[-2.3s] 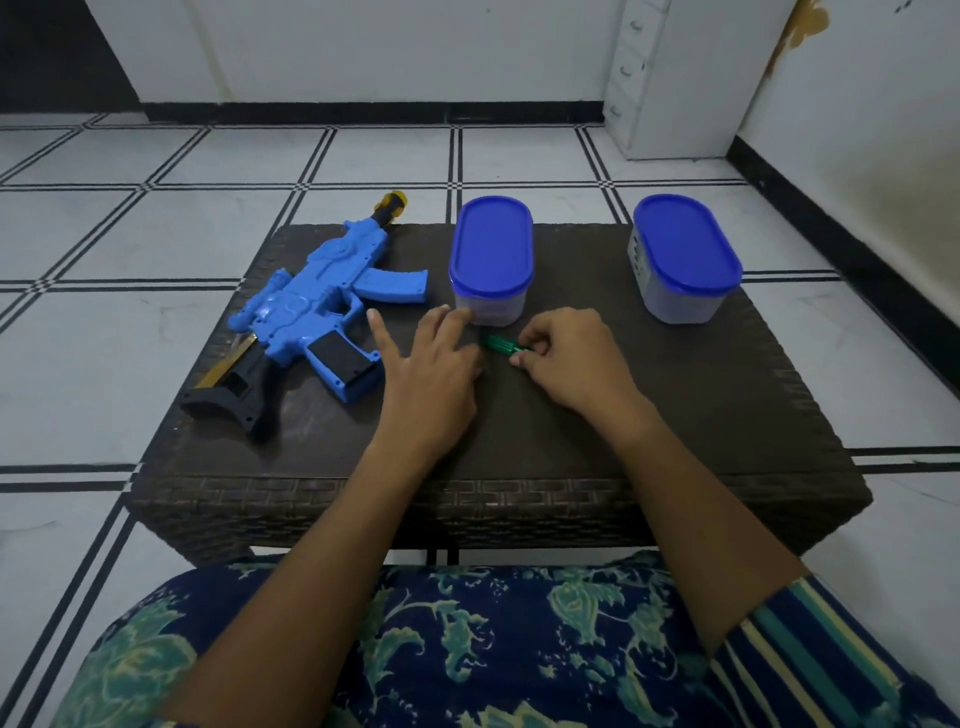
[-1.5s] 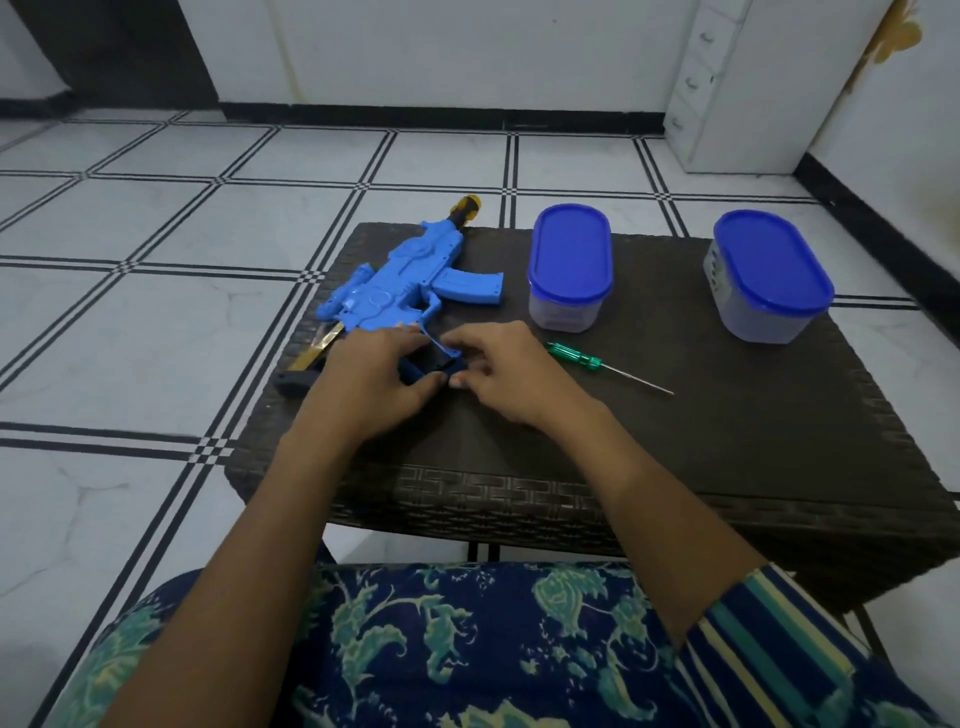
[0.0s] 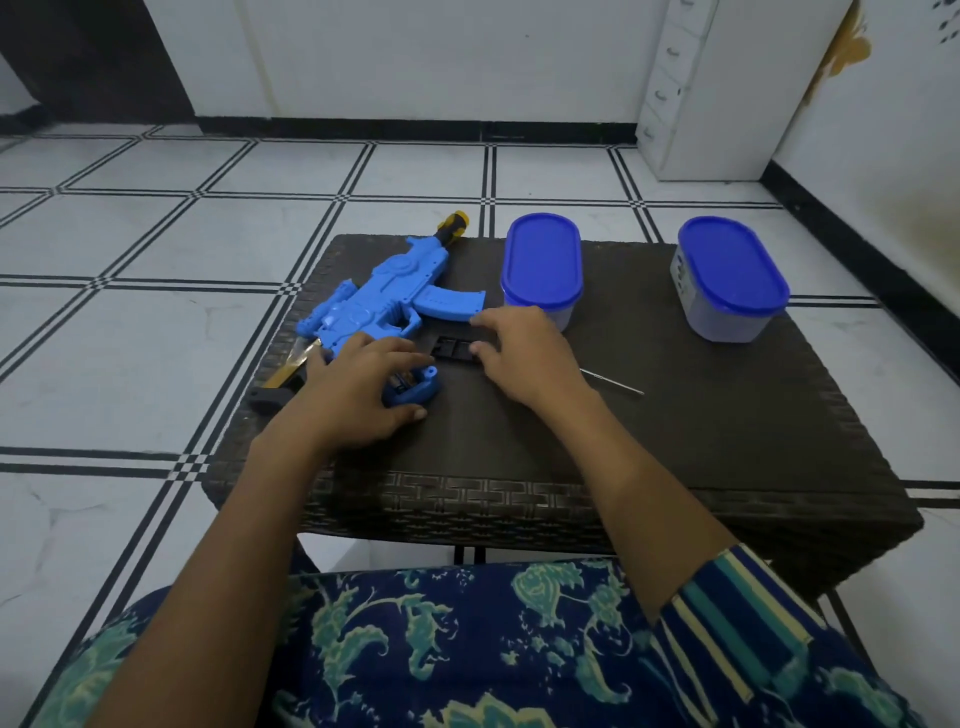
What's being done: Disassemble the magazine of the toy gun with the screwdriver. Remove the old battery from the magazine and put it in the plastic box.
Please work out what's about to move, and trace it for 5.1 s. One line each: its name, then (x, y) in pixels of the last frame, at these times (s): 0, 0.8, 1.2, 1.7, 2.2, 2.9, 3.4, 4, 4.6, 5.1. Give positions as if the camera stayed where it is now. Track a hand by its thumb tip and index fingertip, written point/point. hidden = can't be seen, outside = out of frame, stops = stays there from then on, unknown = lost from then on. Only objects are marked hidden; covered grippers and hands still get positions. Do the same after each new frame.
blue toy gun: (367, 308) (361, 328) (363, 317) stops
green-handled screwdriver: (585, 372) (506, 310) (496, 252) (438, 317) (443, 327) (483, 308) (519, 285) (531, 340) (527, 308) (466, 339)
copper and black AA battery: hidden hidden (421, 389) (421, 389) (421, 389) (431, 382) (423, 340) (498, 333) (517, 356) hidden
left hand: (428, 405)/(435, 352) (415, 424)/(441, 363) (428, 433)/(420, 348) (435, 430)/(423, 346) (459, 410)/(439, 333) (459, 394)/(440, 346) (442, 336)/(440, 346) (454, 369)/(438, 334) (448, 418)/(441, 355) (449, 420)/(443, 350)
right hand: (477, 343)/(474, 314) (518, 317)/(496, 289) (483, 249)/(509, 212) (431, 298)/(438, 265) (426, 327)/(448, 347) (476, 293)/(479, 314) (510, 262)/(503, 284) (511, 351)/(525, 350) (512, 270)/(501, 320) (463, 305)/(457, 341)

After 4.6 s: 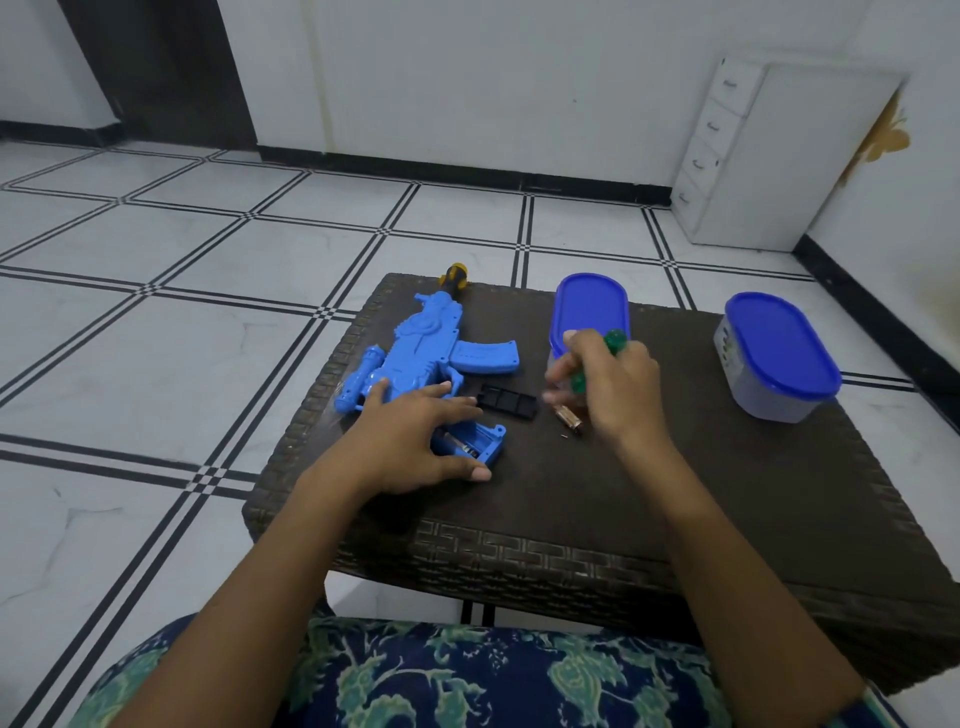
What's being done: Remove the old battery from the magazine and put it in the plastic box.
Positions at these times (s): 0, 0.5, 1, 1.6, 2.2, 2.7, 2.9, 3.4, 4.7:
green-handled screwdriver: (585, 372) (524, 396) (512, 392) (526, 397) (536, 388) (508, 396) (507, 400) (539, 404) (495, 386)
right hand: (569, 331)/(554, 379) (518, 360)/(510, 395) (496, 368)/(509, 402) (517, 367)/(504, 398) (525, 360)/(510, 396) (496, 374)/(490, 414) (498, 377)/(492, 415) (522, 374)/(512, 404) (466, 371)/(474, 419)

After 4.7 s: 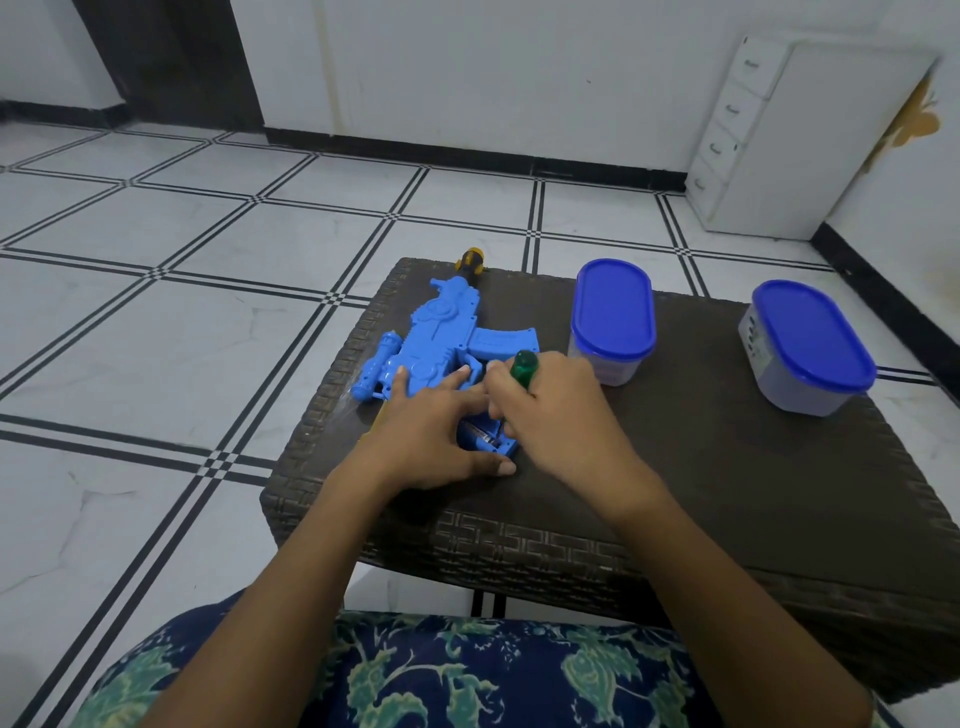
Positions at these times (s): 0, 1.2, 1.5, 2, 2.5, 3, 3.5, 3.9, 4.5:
green-handled screwdriver: (521, 375) (534, 391) (528, 391) (529, 394) (537, 395) (528, 388) (528, 393) (524, 364) (545, 404)
copper and black AA battery: (486, 438) (486, 438) (486, 438) (486, 438) (486, 438) (486, 438) (486, 438) (486, 438) (492, 417)
left hand: (513, 458)/(511, 403) (519, 457)/(514, 390) (519, 450)/(513, 391) (519, 447)/(513, 394) (518, 446)/(511, 392) (496, 455)/(494, 375) (500, 460)/(502, 385) (524, 459)/(516, 394) (522, 449)/(521, 389)
right hand: (491, 358)/(498, 408) (512, 366)/(509, 411) (508, 363)/(505, 411) (512, 364)/(507, 412) (530, 354)/(519, 403) (521, 354)/(506, 395) (518, 355)/(510, 410) (502, 347)/(507, 400) (531, 381)/(517, 420)

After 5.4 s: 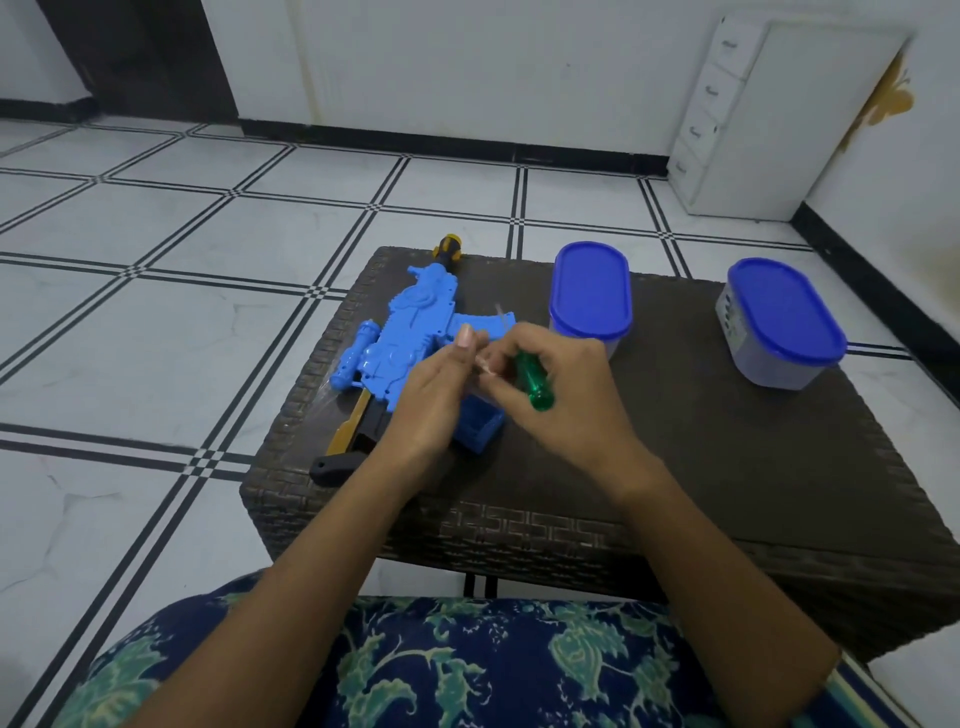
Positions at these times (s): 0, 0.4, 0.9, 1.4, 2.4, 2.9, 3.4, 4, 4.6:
green-handled screwdriver: (530, 372) (559, 385) (546, 389) (500, 396) (462, 406) (469, 433) (474, 451) (471, 452) (481, 444)
copper and black AA battery: (482, 363) (539, 384) hidden hidden (553, 390) stops
copper and black AA battery: hidden hidden hidden hidden hidden (434, 403) hidden hidden (454, 417)
left hand: (474, 331)/(509, 346) (487, 396)/(482, 359) (474, 391)/(467, 356) (427, 432)/(377, 346) (390, 399)/(370, 329) (395, 410)/(400, 367) (434, 399)/(432, 406) (431, 414)/(433, 411) (414, 388)/(428, 396)
right hand: (488, 377)/(500, 372) (559, 393)/(548, 381) (547, 392)/(538, 372) (451, 436)/(484, 404) (429, 429)/(442, 409) (446, 442)/(459, 431) (485, 446)/(467, 435) (482, 449)/(473, 438) (443, 440)/(479, 429)

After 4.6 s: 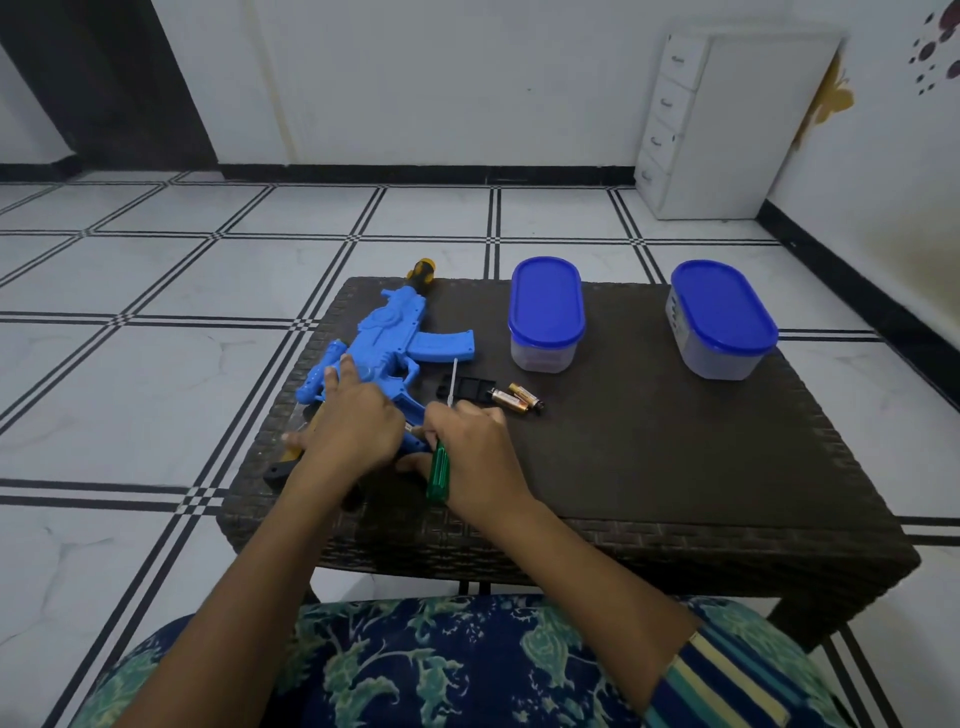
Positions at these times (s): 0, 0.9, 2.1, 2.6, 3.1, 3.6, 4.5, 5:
blue toy gun: (374, 350) (374, 349) (365, 368) stops
green-handled screwdriver: (441, 455) (447, 409) (616, 429) (633, 414) stops
copper and black AA battery: (418, 432) (412, 392) (518, 408) (518, 408) (518, 408) (518, 408) (518, 408) (529, 411)
blue oval lid: (723, 306) (723, 306) (723, 306) (723, 306) (723, 304) (720, 285) (541, 300) (541, 300)
clear plastic box: (713, 354) (713, 354) (713, 354) (713, 354) (723, 359) (695, 348) (677, 328) (686, 354)
left hand: (377, 408)/(394, 414) (370, 421)/(407, 406) (484, 408)/(488, 411) (633, 372)/(633, 359) (721, 351)/(712, 333) (723, 304)/(712, 296) (484, 299)/(459, 316) (526, 402)/(539, 392)
right hand: (406, 454)/(435, 440) (406, 407)/(438, 407) (611, 443)/(595, 419) (715, 382)/(752, 366) (693, 386)/(743, 357) (681, 379)/(726, 362) (658, 339)/(679, 325) (551, 384)/(546, 376)

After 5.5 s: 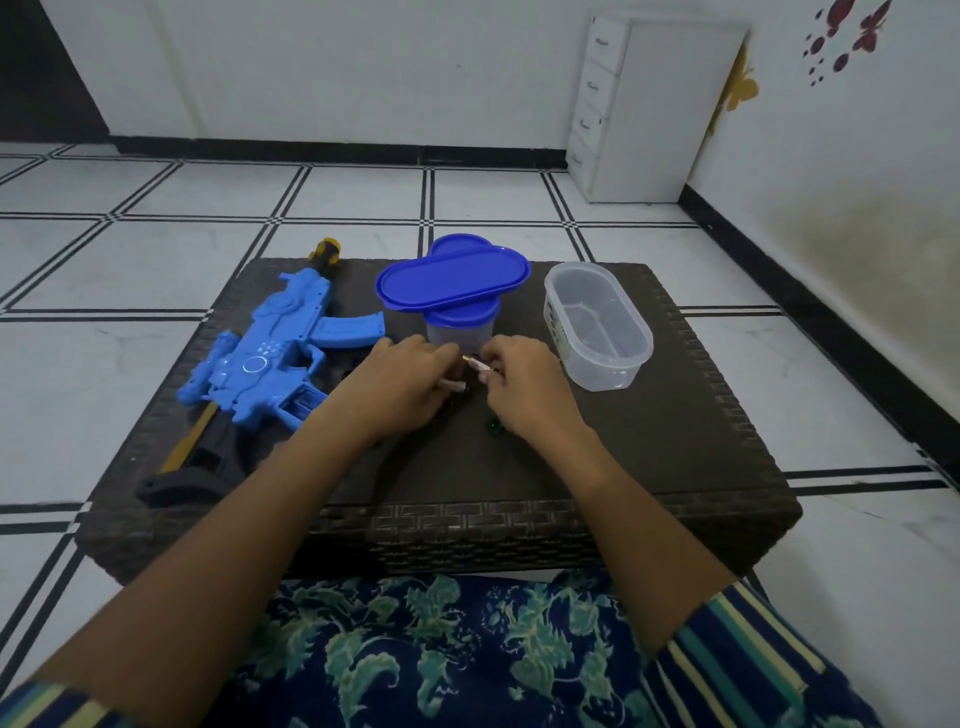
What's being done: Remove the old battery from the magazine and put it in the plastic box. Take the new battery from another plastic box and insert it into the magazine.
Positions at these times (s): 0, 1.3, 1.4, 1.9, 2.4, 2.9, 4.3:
blue oval lid: (453, 278) (453, 278) (453, 278) (453, 263) (565, 280) (593, 306) (582, 339)
clear plastic box: (597, 330) (597, 330) (597, 330) (593, 326) (602, 361) stops
left hand: (451, 384)/(455, 367) (603, 301)/(589, 301) (589, 286)/(577, 289) (416, 315)/(418, 292) (541, 296)/(550, 333) (571, 304)/(557, 350) (573, 290)/(564, 255)
right hand: (484, 373)/(481, 355) (621, 312)/(619, 326) (628, 314)/(624, 323) (613, 311)/(610, 308) (613, 285)/(596, 308) (640, 312)/(629, 319) (581, 283)/(580, 266)

